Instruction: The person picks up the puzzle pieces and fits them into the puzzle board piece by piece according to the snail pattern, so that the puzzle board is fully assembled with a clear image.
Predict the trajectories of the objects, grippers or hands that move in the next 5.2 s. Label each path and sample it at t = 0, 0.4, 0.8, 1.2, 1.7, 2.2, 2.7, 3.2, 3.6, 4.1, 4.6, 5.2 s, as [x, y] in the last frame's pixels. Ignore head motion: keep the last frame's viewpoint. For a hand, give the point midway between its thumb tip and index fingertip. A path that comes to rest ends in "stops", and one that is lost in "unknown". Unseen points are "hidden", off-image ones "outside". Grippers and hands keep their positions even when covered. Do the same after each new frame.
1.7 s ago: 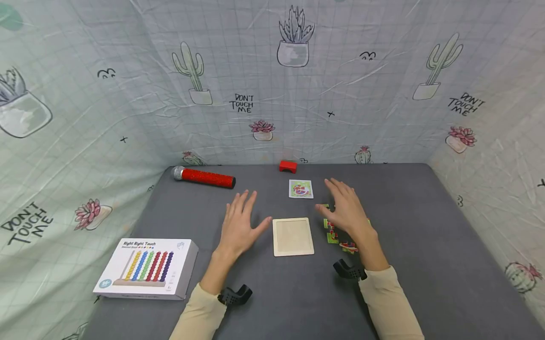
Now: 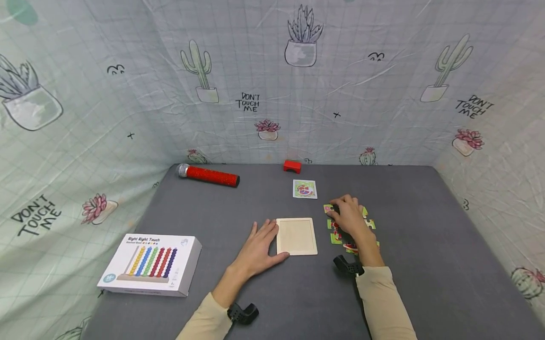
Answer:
green and pink corner puzzle piece: [329, 208] [329, 207] [326, 206] [311, 211] [292, 221] [286, 224] stops
right hand: [328, 208] [329, 207] [325, 205] [309, 209] [291, 218] [284, 223] [284, 226] [284, 224] [290, 216] [314, 204] [335, 200] [347, 204]

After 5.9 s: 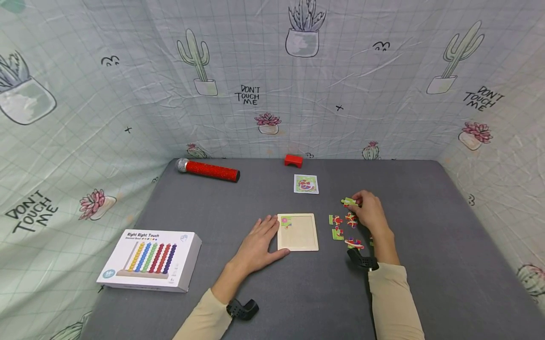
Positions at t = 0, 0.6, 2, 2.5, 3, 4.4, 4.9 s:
green edge puzzle piece with red tab: [349, 201] [346, 199] [302, 214] [295, 220] stops
right hand: [351, 203] [350, 199] [306, 213] [298, 218] [298, 219] [306, 212] [326, 201]

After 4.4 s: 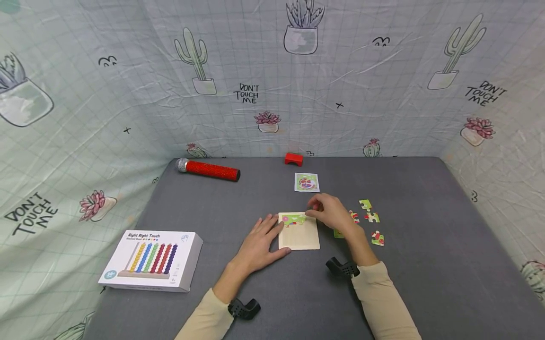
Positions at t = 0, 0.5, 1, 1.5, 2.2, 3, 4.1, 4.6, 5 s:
light green corner puzzle piece: [365, 204] [365, 204] [365, 204] [365, 204] [365, 203] [363, 199] [335, 200] [326, 203] [320, 205]
right hand: [306, 211] [326, 200] [343, 197] [354, 199] [363, 201] [364, 195] [337, 197] [326, 199] [320, 202]

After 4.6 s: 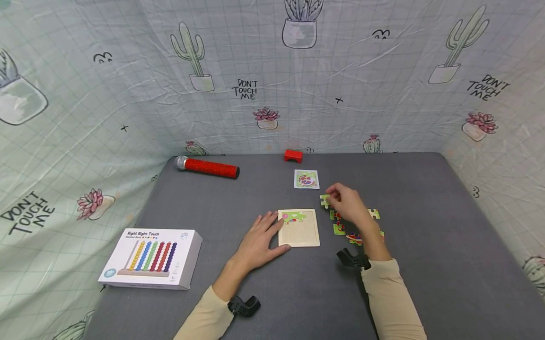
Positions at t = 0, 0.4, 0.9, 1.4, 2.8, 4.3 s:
light green corner puzzle piece: [325, 200] [319, 202] [308, 208] [308, 214] stops
right hand: [326, 196] [319, 199] [308, 207] [308, 214] [306, 214] [334, 211]

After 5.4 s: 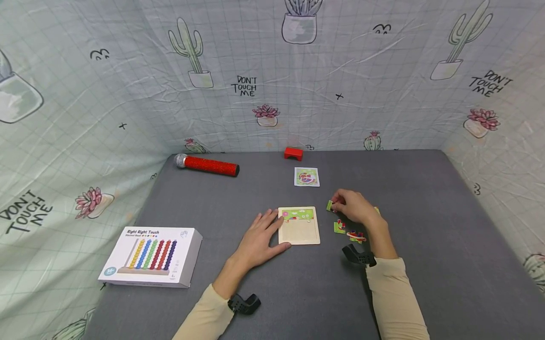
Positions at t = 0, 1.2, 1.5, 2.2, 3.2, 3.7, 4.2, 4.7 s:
red puzzle piece with green edge: [334, 206] [292, 219] [291, 221] stops
right hand: [331, 207] [292, 219] [289, 221] [288, 219] [286, 224] stops

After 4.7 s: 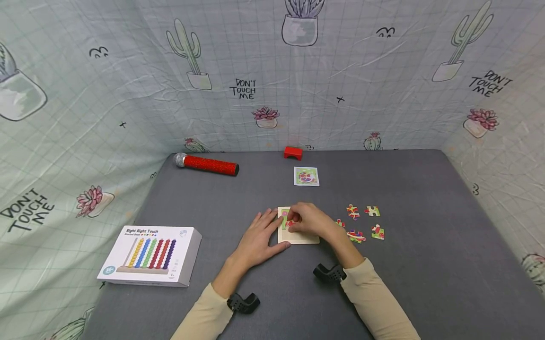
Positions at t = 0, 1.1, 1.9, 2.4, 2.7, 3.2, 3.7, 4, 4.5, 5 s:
right hand: [287, 226] [287, 226] [287, 225] [287, 226] [287, 225] [287, 226] [287, 224] [287, 223] [289, 219] [292, 214]

